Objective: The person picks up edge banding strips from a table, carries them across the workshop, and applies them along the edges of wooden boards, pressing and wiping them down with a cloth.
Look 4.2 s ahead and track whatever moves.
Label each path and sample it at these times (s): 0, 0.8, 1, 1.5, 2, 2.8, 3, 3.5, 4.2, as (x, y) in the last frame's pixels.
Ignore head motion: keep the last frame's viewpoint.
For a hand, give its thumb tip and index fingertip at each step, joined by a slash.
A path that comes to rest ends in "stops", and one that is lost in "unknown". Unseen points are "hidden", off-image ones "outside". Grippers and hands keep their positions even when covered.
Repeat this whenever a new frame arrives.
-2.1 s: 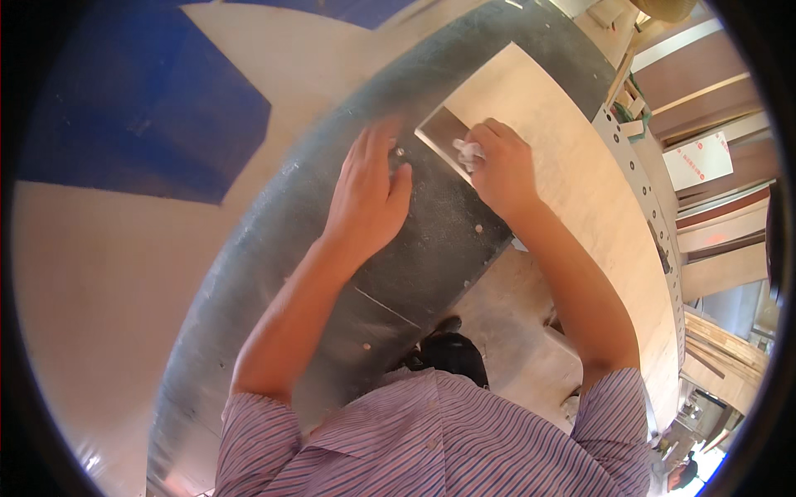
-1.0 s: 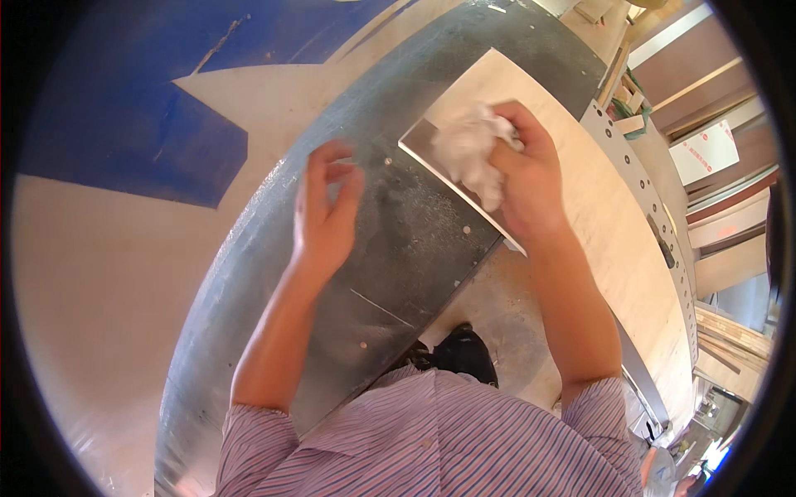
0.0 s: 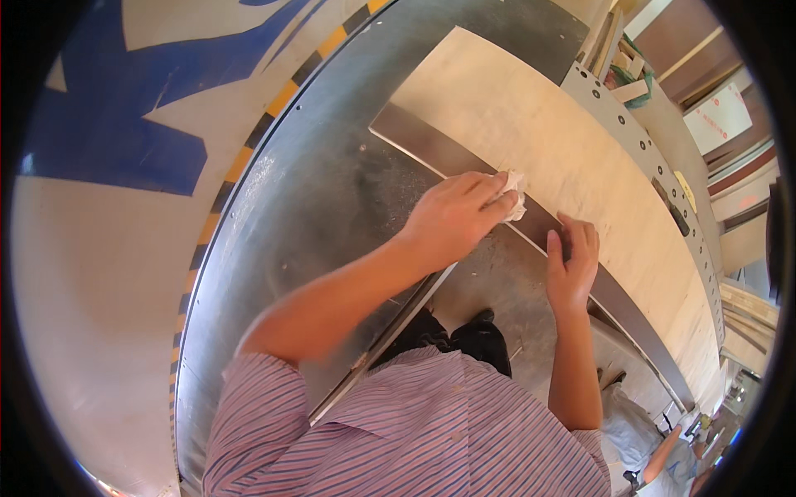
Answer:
crumpled white cloth: (511, 198) (489, 178) (489, 171) (391, 96) (559, 227) (636, 332) (613, 301) (435, 270) (515, 493)
left hand: (481, 201)/(499, 184) (434, 163)/(446, 152) (437, 156)/(453, 149) (394, 122)/(401, 115) (529, 224)/(546, 217) (602, 299)/(614, 297) (584, 262)/(597, 267) (408, 254)/(428, 234) (514, 480)/(524, 473)
right hand: (554, 230)/(558, 214) (550, 236)/(554, 226) (549, 235)/(554, 225) (545, 237)/(551, 227) (555, 235)/(560, 221) (545, 363)/(561, 352) (560, 360)/(578, 349) (485, 421)/(498, 414) (464, 496)/(467, 494)

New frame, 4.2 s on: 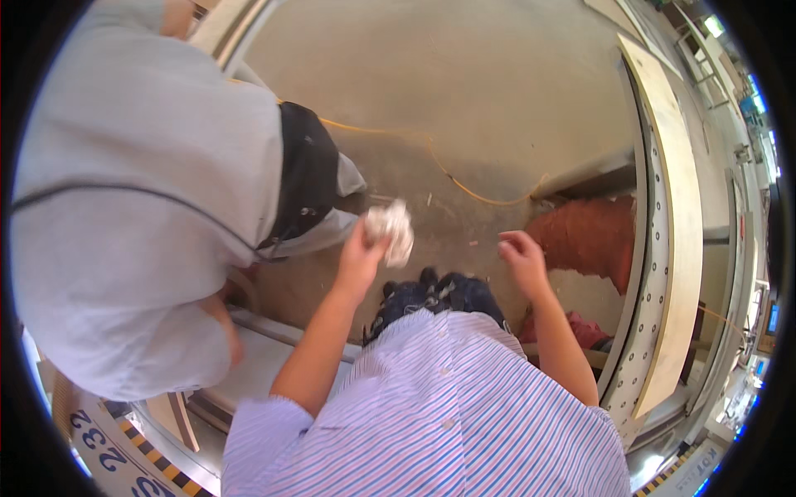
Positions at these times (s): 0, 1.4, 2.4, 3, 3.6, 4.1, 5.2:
crumpled white cloth: (391, 231) outside outside (180, 39) stops
left hand: (387, 233)/(380, 215) outside (420, 57)/(424, 65) (449, 37)/(453, 42) (394, 49)/(396, 56) (382, 9)/(383, 16) outside
right hand: (499, 243)/(498, 235) outside outside (179, 40)/(172, 45) outside outside outside

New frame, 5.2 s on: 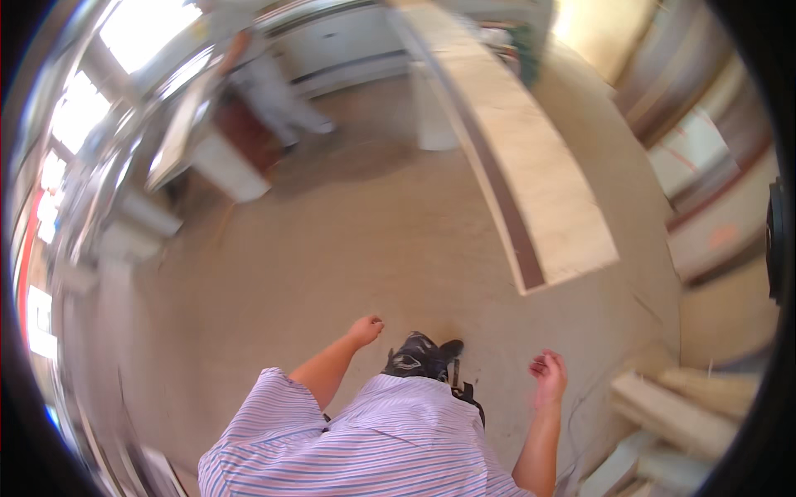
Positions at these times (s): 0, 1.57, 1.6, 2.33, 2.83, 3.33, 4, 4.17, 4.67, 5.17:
left hand: (385, 323)/(383, 324) (353, 365)/(356, 363) (351, 365)/(351, 364) (342, 483)/(341, 477) outside outside unknown
right hand: (550, 354)/(545, 350) (335, 496)/(340, 496) (331, 493)/(334, 492) outside outside unknown

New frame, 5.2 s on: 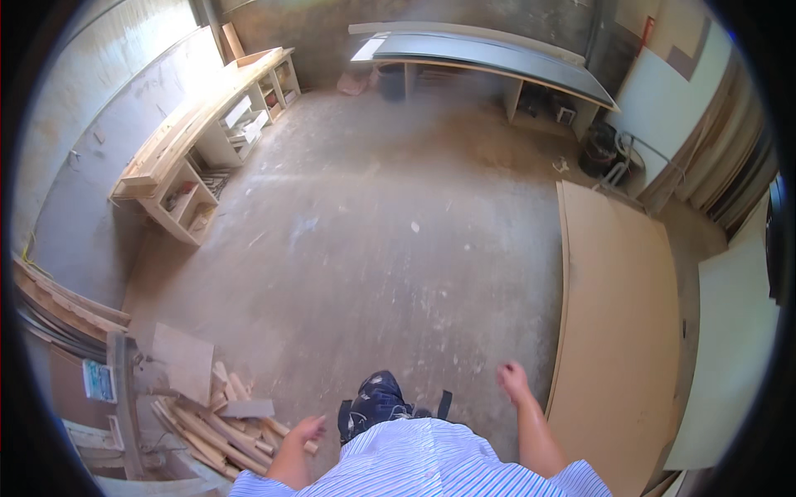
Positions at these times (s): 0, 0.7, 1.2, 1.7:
left hand: (322, 415)/(324, 421) (361, 76)/(369, 82) (403, 32)/(410, 38) (412, 36)/(417, 43)
right hand: (499, 365)/(499, 365) (461, 226)/(459, 228) (451, 58)/(452, 59) (449, 54)/(450, 56)

